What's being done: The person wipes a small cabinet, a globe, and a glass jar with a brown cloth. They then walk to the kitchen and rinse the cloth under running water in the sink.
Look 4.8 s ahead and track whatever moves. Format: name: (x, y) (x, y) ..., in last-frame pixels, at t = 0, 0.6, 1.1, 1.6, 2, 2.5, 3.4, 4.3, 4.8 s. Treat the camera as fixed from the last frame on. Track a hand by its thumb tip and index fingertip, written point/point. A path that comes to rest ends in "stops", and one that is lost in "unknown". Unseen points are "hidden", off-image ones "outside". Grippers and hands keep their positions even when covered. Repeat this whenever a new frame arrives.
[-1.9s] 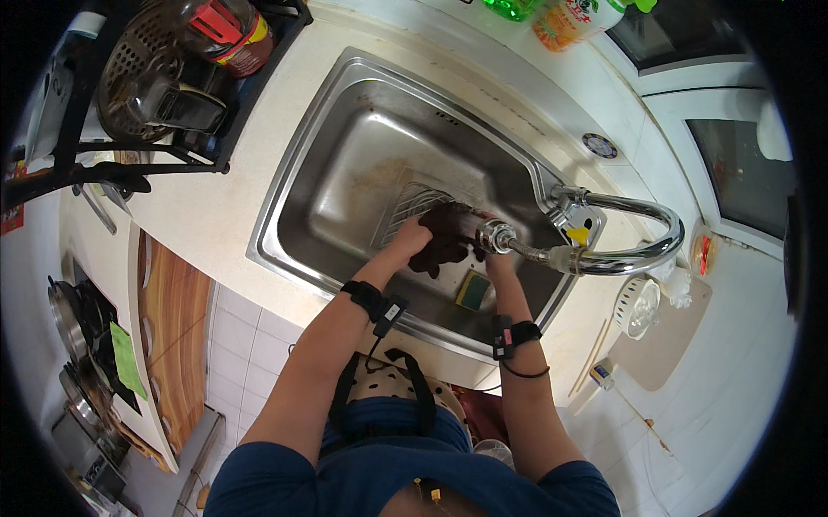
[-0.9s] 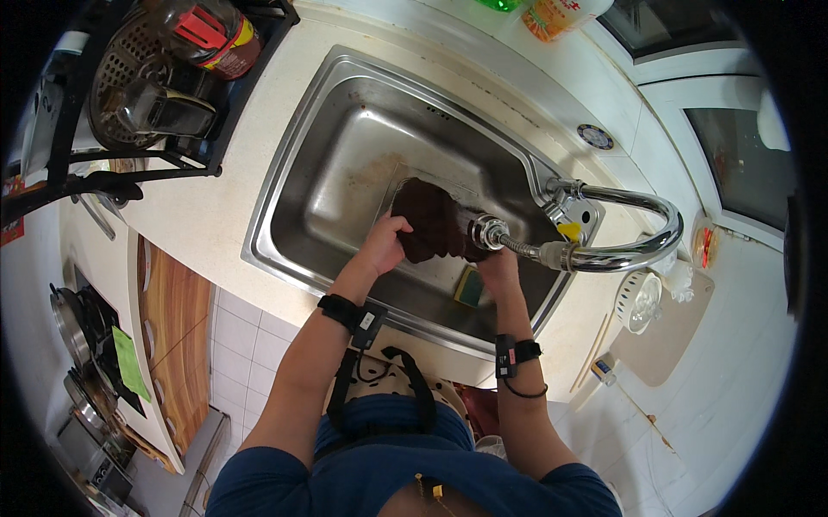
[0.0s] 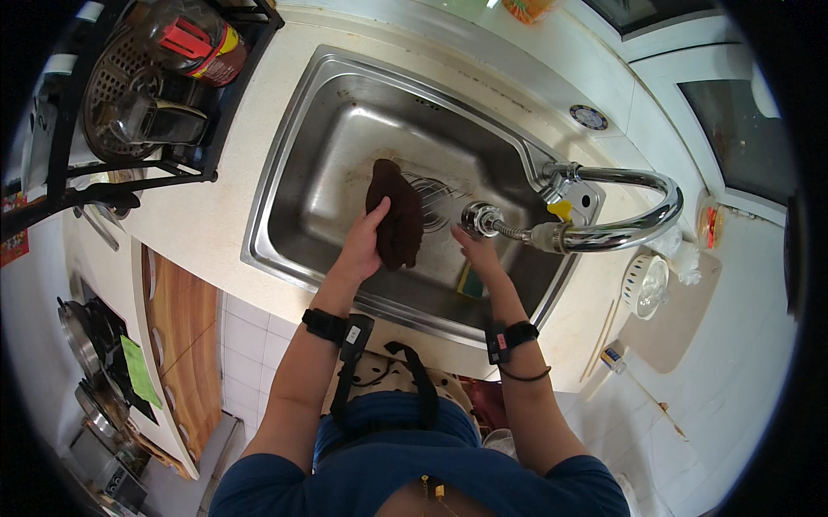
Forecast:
brown cloth: (396, 215) (448, 212) (451, 229) (459, 230) (450, 218) (460, 230) (445, 211) (431, 223) (436, 217)
left hand: (384, 198)/(400, 194) (423, 200)/(412, 202) (439, 212)/(446, 219) (449, 202)/(462, 211) (446, 193)/(460, 204) (469, 205)/(456, 205) (439, 213)/(442, 210) (416, 196)/(442, 204) (419, 194)/(412, 198)
right hand: (454, 236)/(459, 221) (481, 198)/(461, 194) (453, 203)/(461, 190) (472, 201)/(455, 200) (436, 220)/(448, 212) (471, 211)/(460, 208) (435, 268)/(434, 258) (485, 214)/(481, 209) (480, 201)/(475, 192)

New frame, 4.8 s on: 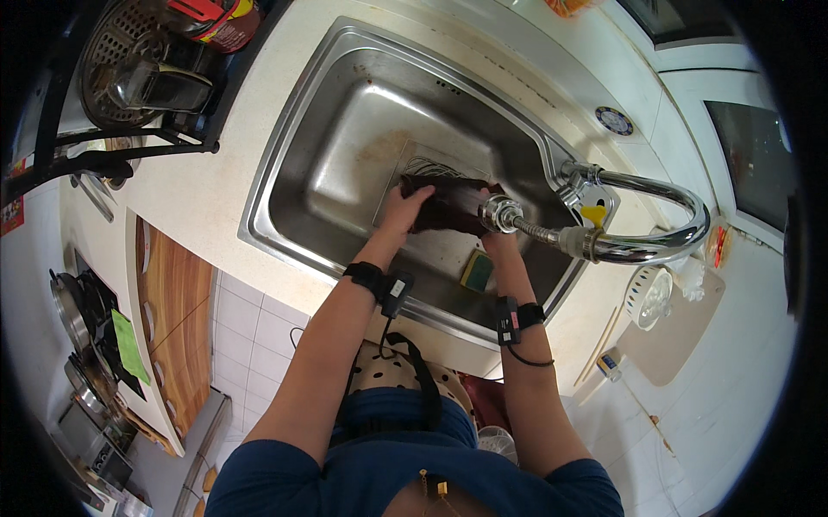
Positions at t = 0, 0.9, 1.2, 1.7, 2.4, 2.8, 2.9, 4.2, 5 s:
brown cloth: (446, 206) (456, 210) (459, 205) (456, 209) (454, 194) (475, 215) (475, 218) (447, 203) (455, 216)
left hand: (432, 181)/(423, 184) (448, 182)/(459, 193) (447, 178)/(464, 187) (450, 182)/(462, 191) (464, 179)/(465, 184) (485, 203)/(480, 191) (485, 208)/(483, 196) (439, 204)/(446, 201) (452, 180)/(469, 195)
right hand: (493, 193)/(488, 183) (460, 193)/(467, 186) (450, 200)/(462, 197) (456, 198)/(468, 185) (468, 193)/(465, 195) (477, 195)/(459, 195) (474, 198)/(458, 199) (487, 220)/(497, 209) (464, 203)/(460, 196)

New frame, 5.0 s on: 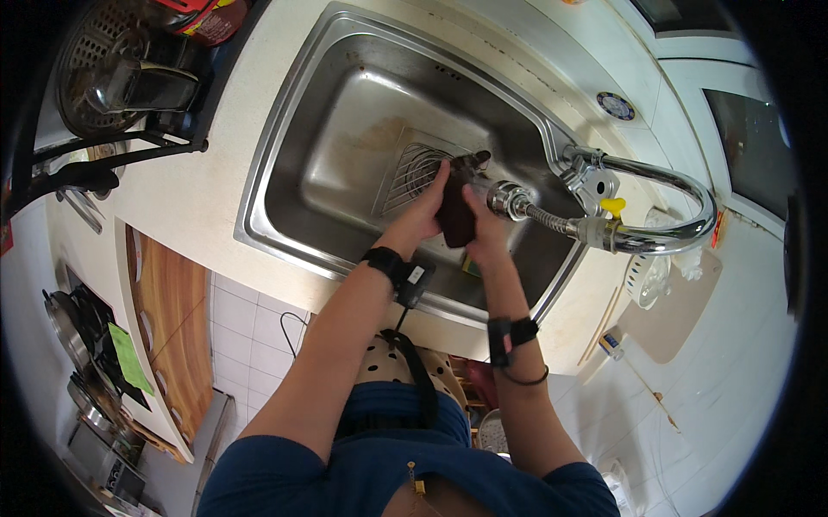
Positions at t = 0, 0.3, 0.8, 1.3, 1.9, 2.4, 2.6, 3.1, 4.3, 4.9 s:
brown cloth: (457, 203) (465, 211) (464, 216) (457, 182) (468, 200) (473, 200) (467, 205) (466, 175) (461, 207) (470, 191)
left hand: (453, 167)/(470, 181) (458, 183)/(466, 189) (460, 187)/(467, 193) (435, 171)/(437, 181) (461, 176)/(464, 182) (466, 172)/(472, 181) (459, 164)/(474, 177) (483, 168)/(472, 176) (457, 165)/(473, 178) (459, 155)/(483, 165)
right hand: (466, 189)/(460, 183) (467, 174)/(471, 176) (467, 169)/(468, 167) (492, 186)/(490, 177) (482, 163)/(482, 165) (490, 173)/(478, 165) (490, 181)/(481, 174) (489, 170)/(473, 168) (478, 195)/(487, 174) (570, 217)/(572, 204)

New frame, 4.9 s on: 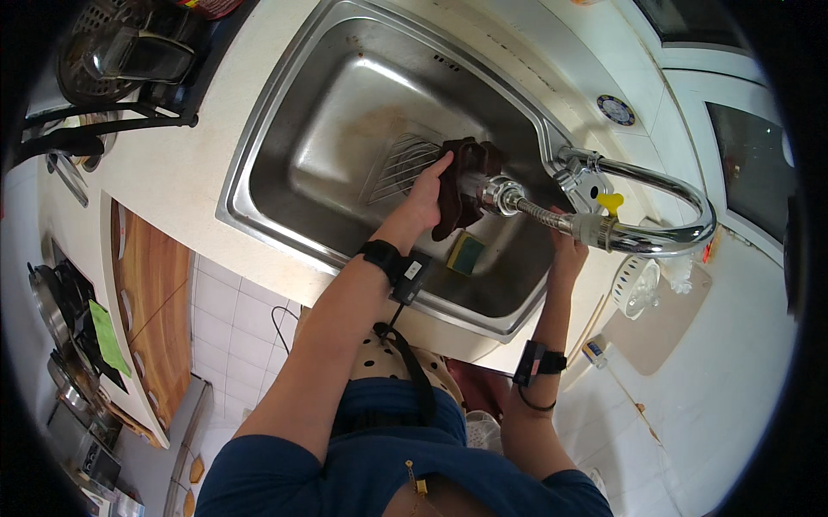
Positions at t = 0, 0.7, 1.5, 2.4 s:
brown cloth: (461, 185) (446, 185) (454, 202) (451, 187)
left hand: (451, 147)/(476, 159) (434, 156)/(439, 170) (445, 168)/(451, 187) (451, 164)/(464, 168)
right hand: (562, 220)/(564, 207) (469, 183)/(475, 172) (461, 153)/(463, 156) (466, 184)/(458, 176)

